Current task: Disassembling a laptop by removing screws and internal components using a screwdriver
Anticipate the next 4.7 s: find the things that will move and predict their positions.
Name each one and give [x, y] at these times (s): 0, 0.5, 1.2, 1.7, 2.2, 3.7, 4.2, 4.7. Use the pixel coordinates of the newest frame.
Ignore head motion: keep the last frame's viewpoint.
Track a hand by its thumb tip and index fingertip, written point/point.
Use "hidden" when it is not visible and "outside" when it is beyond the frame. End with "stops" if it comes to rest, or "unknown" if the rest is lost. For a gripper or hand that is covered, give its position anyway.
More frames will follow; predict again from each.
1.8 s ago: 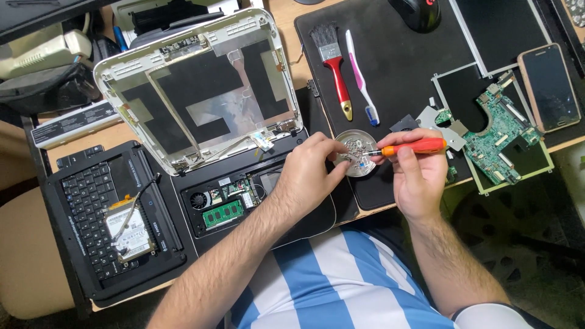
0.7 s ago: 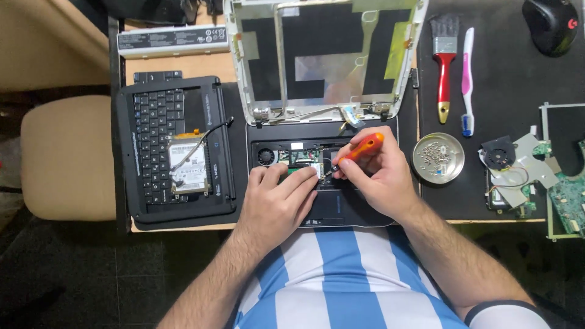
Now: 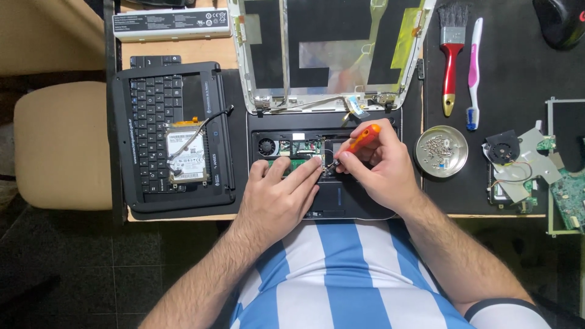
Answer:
orange-handled screwdriver: [356, 144] [353, 145] [348, 144] [355, 148] [351, 152] [332, 163] [334, 171] [326, 170]
left hand: [317, 184]/[317, 170] [314, 183]/[317, 172] [333, 211]/[323, 176] [329, 207]/[321, 174] [327, 201]/[320, 175] stops
right hand: [342, 155]/[350, 135] [338, 158]/[345, 137] [336, 155]/[343, 134] [340, 158]/[347, 139] [337, 163]/[343, 143] [329, 174]/[331, 163] [328, 177]/[335, 171] [321, 176]/[322, 171]

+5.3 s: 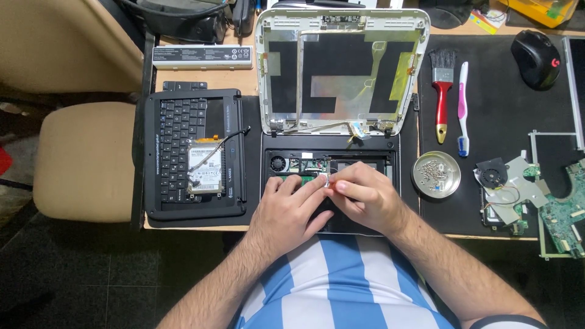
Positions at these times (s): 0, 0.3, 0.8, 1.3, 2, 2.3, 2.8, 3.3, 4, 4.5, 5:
orange-handled screwdriver: [335, 186] [335, 183] [337, 183] [337, 181] [335, 183] [336, 182] [336, 183] [354, 183] [341, 190] [340, 185] [339, 185]
right hand: [328, 193]/[333, 185] [330, 192]/[333, 181] [334, 192]/[337, 180] [332, 190]/[339, 180] [334, 189]/[337, 179] [332, 193]/[335, 178] [333, 189]/[340, 178] [350, 185]/[343, 178] [346, 189]/[339, 179] [341, 185]/[337, 175] [339, 187]/[334, 175]

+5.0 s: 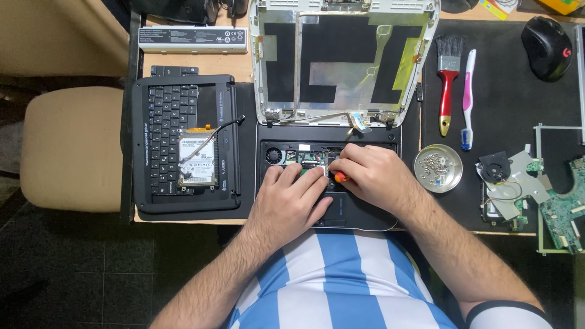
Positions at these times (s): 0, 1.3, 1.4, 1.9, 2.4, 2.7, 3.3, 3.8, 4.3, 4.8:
orange-handled screwdriver: [339, 176] [340, 176] [339, 176] [340, 177] [339, 176] [341, 176] [352, 179] [377, 174] [419, 191] [418, 199]
left hand: [328, 198]/[325, 180] [331, 201]/[325, 173] [331, 200]/[325, 172] [328, 200]/[322, 177] [331, 200]/[326, 173] [333, 199]/[327, 172] [268, 267]/[267, 280] [299, 235]/[289, 246] [207, 169]/[186, 152] [197, 164]/[191, 164]
right hand: [339, 178]/[334, 166] [338, 177]/[337, 166] [338, 177]/[336, 166] [338, 178]/[337, 166] [338, 178]/[335, 166] [339, 177]/[337, 166] [346, 175]/[343, 165] [368, 173]/[367, 163] [409, 201]/[425, 172] [408, 205]/[415, 181]

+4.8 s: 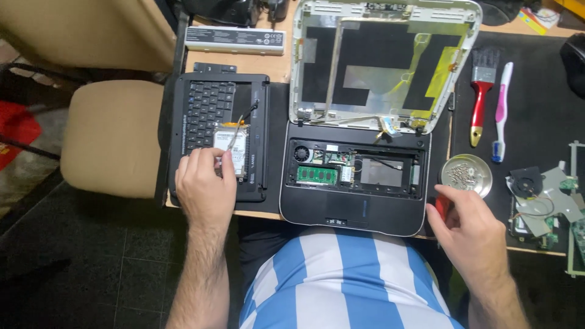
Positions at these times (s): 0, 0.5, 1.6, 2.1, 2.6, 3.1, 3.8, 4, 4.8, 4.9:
orange-handled screwdriver: [441, 207] [448, 203] [429, 202] [380, 179] [376, 183] [370, 187] [369, 171] [370, 173] [401, 175] [434, 178]
left hand: [226, 156]/[221, 156] [251, 160]/[241, 159] [325, 205]/[317, 201] [347, 205]/[345, 182] stops
right hand: [429, 212]/[439, 188] [438, 203]/[454, 181] [427, 198]/[425, 188] [365, 183]/[374, 164] [363, 186]/[365, 168] [357, 190]/[352, 171] [379, 172]/[359, 157] [367, 177]/[364, 163] [432, 175]/[415, 159] [473, 182]/[453, 162]

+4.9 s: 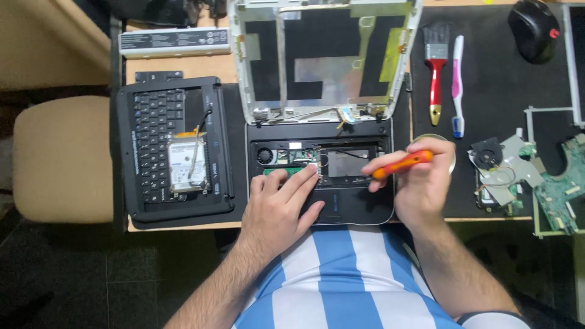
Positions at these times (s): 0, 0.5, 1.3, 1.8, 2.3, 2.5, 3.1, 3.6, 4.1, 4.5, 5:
orange-handled screwdriver: [396, 166] [470, 162] [351, 196] [329, 192] [328, 187] [328, 186] [330, 185] [330, 187] [332, 185] [335, 186] [360, 184]
left hand: [320, 205]/[314, 178] [319, 204]/[315, 178] [318, 178]/[313, 163] [314, 177]/[311, 168] [313, 174]/[310, 170] [313, 175]/[310, 171] [313, 175]/[309, 172] [312, 173]/[310, 169] [311, 174]/[311, 170] [313, 176]/[311, 167] [320, 179]/[317, 163]
right hand: [432, 167]/[413, 148] [445, 162]/[457, 154] [342, 175]/[338, 169] [328, 172]/[325, 167] [323, 170]/[324, 166] [323, 169]/[324, 165] [323, 171]/[322, 165] [322, 170]/[322, 164] [321, 169]/[323, 165] [322, 169]/[325, 164] [341, 165]/[340, 162]

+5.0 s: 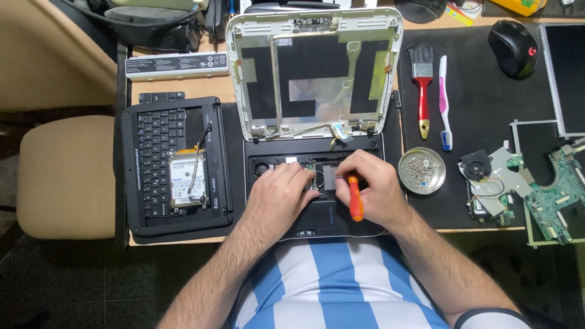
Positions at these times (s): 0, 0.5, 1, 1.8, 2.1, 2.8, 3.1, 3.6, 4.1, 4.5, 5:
orange-handled screwdriver: [355, 196] [387, 194] [389, 201] [401, 221] [412, 231] [404, 235] [409, 235] [394, 247] [409, 264] [338, 239] [292, 248]
small white-labelled wireless card: [309, 183] [243, 169] [237, 161] stops
left hand: [316, 191]/[313, 175] [252, 175]/[246, 161] [258, 198]/[247, 182] [290, 228]/[276, 210] [301, 227]/[291, 209] [351, 222]/[352, 195] [351, 223]/[352, 196] [350, 223]/[351, 197] [351, 228]/[351, 199] [246, 218]/[248, 214] [260, 229]/[248, 214]
right hand: [335, 177]/[335, 174] [359, 169]/[361, 170] [361, 196]/[382, 181] [375, 211]/[391, 215] [386, 233]/[406, 217] [385, 234]/[399, 226] [388, 233]/[403, 226] [379, 247]/[385, 244] [387, 254]/[400, 263] [318, 245]/[327, 238] [277, 250]/[277, 245]

